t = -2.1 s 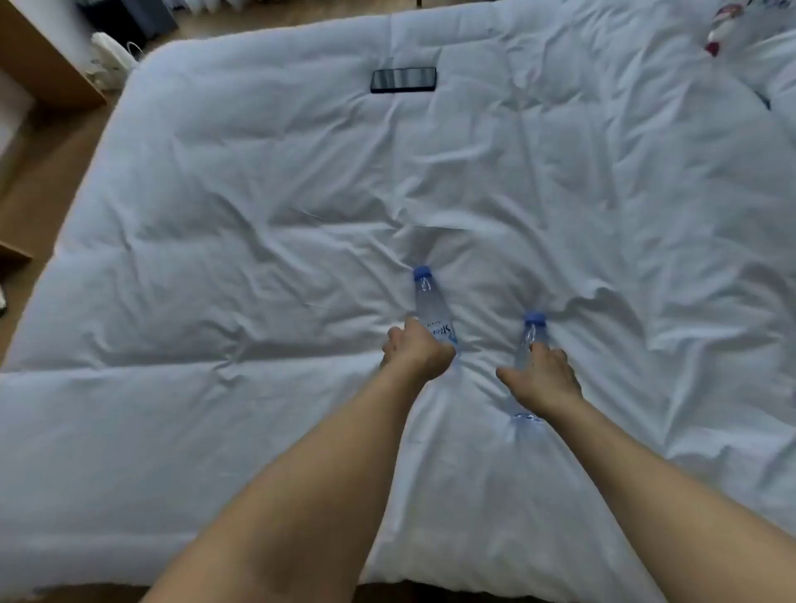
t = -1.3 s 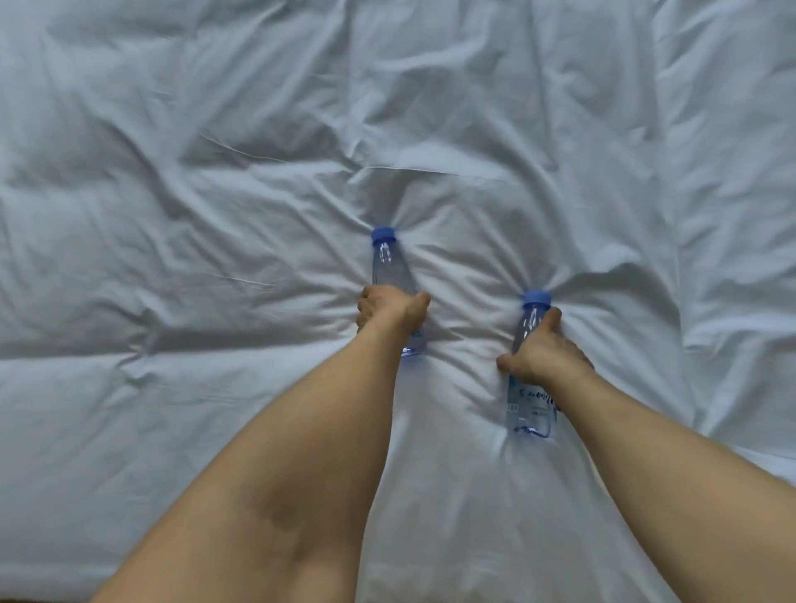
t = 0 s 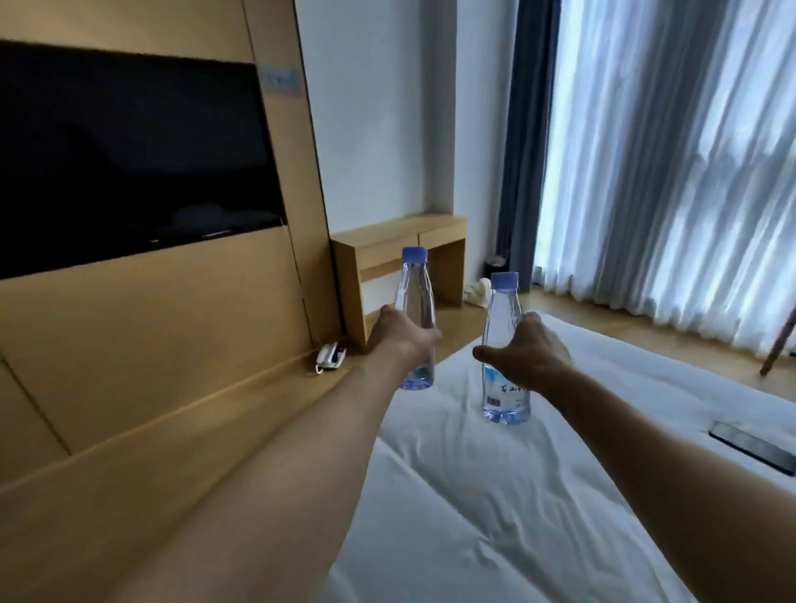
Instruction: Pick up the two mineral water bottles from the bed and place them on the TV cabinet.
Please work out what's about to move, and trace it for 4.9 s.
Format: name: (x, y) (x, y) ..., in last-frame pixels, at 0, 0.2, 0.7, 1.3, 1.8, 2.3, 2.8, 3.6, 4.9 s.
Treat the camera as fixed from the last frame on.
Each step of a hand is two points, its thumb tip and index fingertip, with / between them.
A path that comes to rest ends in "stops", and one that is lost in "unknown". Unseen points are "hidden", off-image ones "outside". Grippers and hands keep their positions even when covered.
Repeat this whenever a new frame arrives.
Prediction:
small blue-capped ribbed water bottle: (415, 320) (281, 276) (69, 227) (105, 206) (138, 197) (204, 196) (282, 187) (336, 177) (342, 193)
small blue-capped ribbed water bottle: (505, 351) (370, 302) (165, 238) (166, 205) (184, 201) (233, 202) (304, 188) (354, 178) (356, 190)
left hand: (439, 330)/(404, 317) (306, 286)/(282, 277) (97, 238)/(64, 228) (125, 215)/(102, 209) (150, 205)/(136, 198) (212, 202)/(206, 198) (289, 193)/(282, 190) (342, 181)/(334, 178) (346, 197)/(337, 194)
right hand: (471, 348)/(510, 326) (341, 302)/(385, 282) (137, 240)/(179, 220) (146, 206)/(172, 193) (174, 203)/(192, 193) (229, 204)/(244, 197) (298, 191)/(313, 185) (349, 180)/(360, 175) (351, 192)/(355, 188)

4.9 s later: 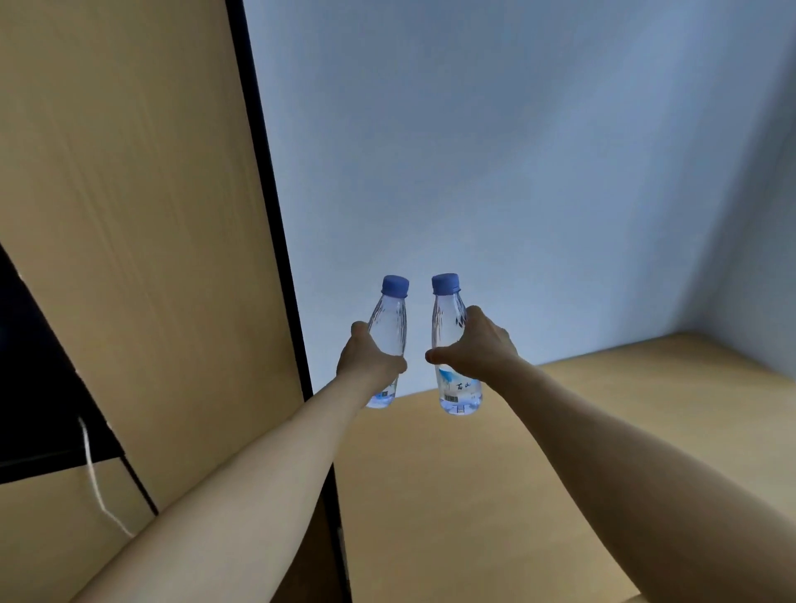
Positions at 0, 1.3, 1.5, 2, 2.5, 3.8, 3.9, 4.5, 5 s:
small blue-capped ribbed water bottle: (387, 342) (353, 389) (354, 387) (352, 390) (353, 389) (355, 381) (355, 381) (355, 381) hidden
small blue-capped ribbed water bottle: (454, 346) (391, 375) (386, 375) (386, 378) (385, 378) (384, 375) (384, 375) (384, 375) hidden
left hand: (402, 361)/(373, 335) (369, 400)/(346, 388) (369, 398)/(345, 384) (369, 424)/(349, 406) (374, 414)/(350, 404) (399, 402)/(372, 401) (408, 400)/(382, 390) (630, 369)/(602, 345) outside
right hand: (426, 353)/(455, 324) (379, 386)/(394, 365) (375, 389)/(388, 365) (394, 414)/(394, 387) (389, 405)/(392, 384) (419, 401)/(429, 379) (430, 398)/(439, 376) (695, 396)/(703, 374) outside

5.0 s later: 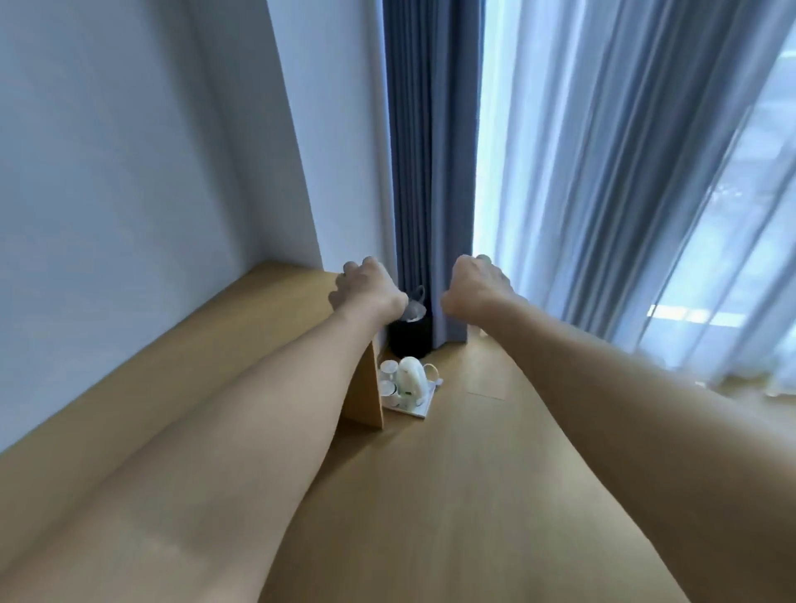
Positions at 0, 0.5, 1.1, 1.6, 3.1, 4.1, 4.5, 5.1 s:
left hand: (401, 295)/(373, 269) (660, 269)/(641, 246) outside outside unknown
right hand: (447, 294)/(454, 286) (746, 286)/(747, 277) outside outside unknown

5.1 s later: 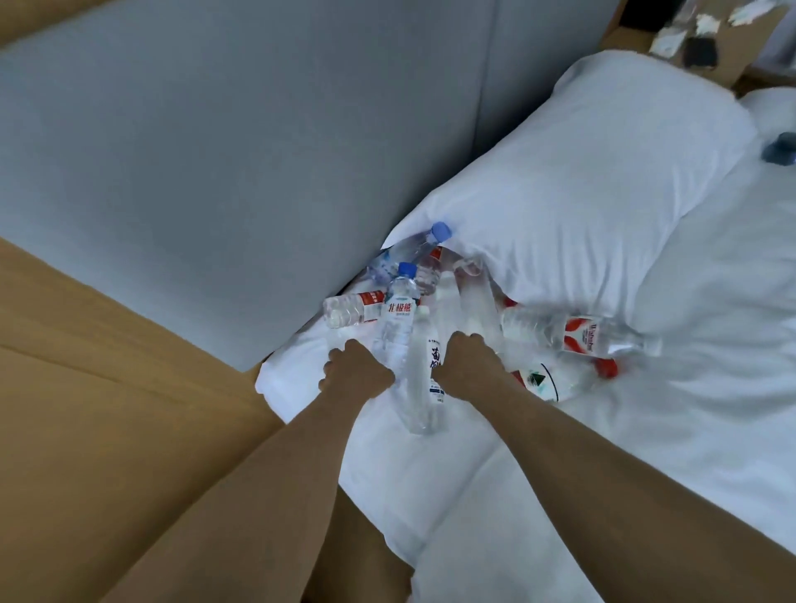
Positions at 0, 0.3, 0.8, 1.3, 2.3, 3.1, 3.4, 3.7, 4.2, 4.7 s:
shorter white-capped water bottle: (348, 366) (348, 366) (350, 370) (343, 399) hidden hidden hidden hidden hidden hidden
taller white-capped water bottle: (424, 372) (424, 372) (424, 376) (435, 390) hidden hidden hidden hidden hidden hidden
left hand: (395, 377)/(356, 354) (382, 368)/(350, 370) (367, 359)/(339, 361) (363, 387)/(339, 385) outside unknown
right hand: (444, 363)/(452, 349) (412, 373)/(437, 358) (410, 373)/(442, 348) (419, 390)/(464, 364) unknown

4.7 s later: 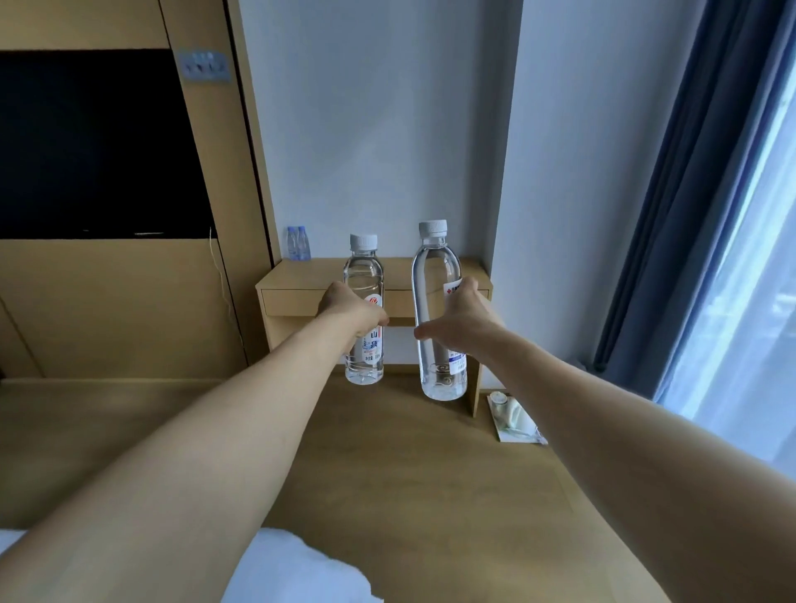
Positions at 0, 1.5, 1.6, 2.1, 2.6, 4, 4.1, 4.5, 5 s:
shorter white-capped water bottle: (363, 310) (349, 224) (346, 225) (325, 228) (317, 239) stops
taller white-capped water bottle: (439, 311) (373, 213) (369, 215) (341, 222) (330, 233) stops
left hand: (386, 317)/(356, 297) (357, 227)/(349, 224) (353, 228)/(345, 225) (330, 233)/(325, 231) (322, 246)/(316, 243) (321, 255)/(315, 256) (321, 255)/(314, 256) (318, 253)/(314, 254) (302, 241)/(297, 243)
right hand: (411, 331)/(450, 290) (368, 222)/(377, 213) (364, 224)/(372, 215) (336, 231)/(347, 226) (327, 242)/(335, 238) (323, 247)/(332, 244) (322, 247)/(332, 245) (321, 251)/(332, 251) (316, 240)/(319, 241)

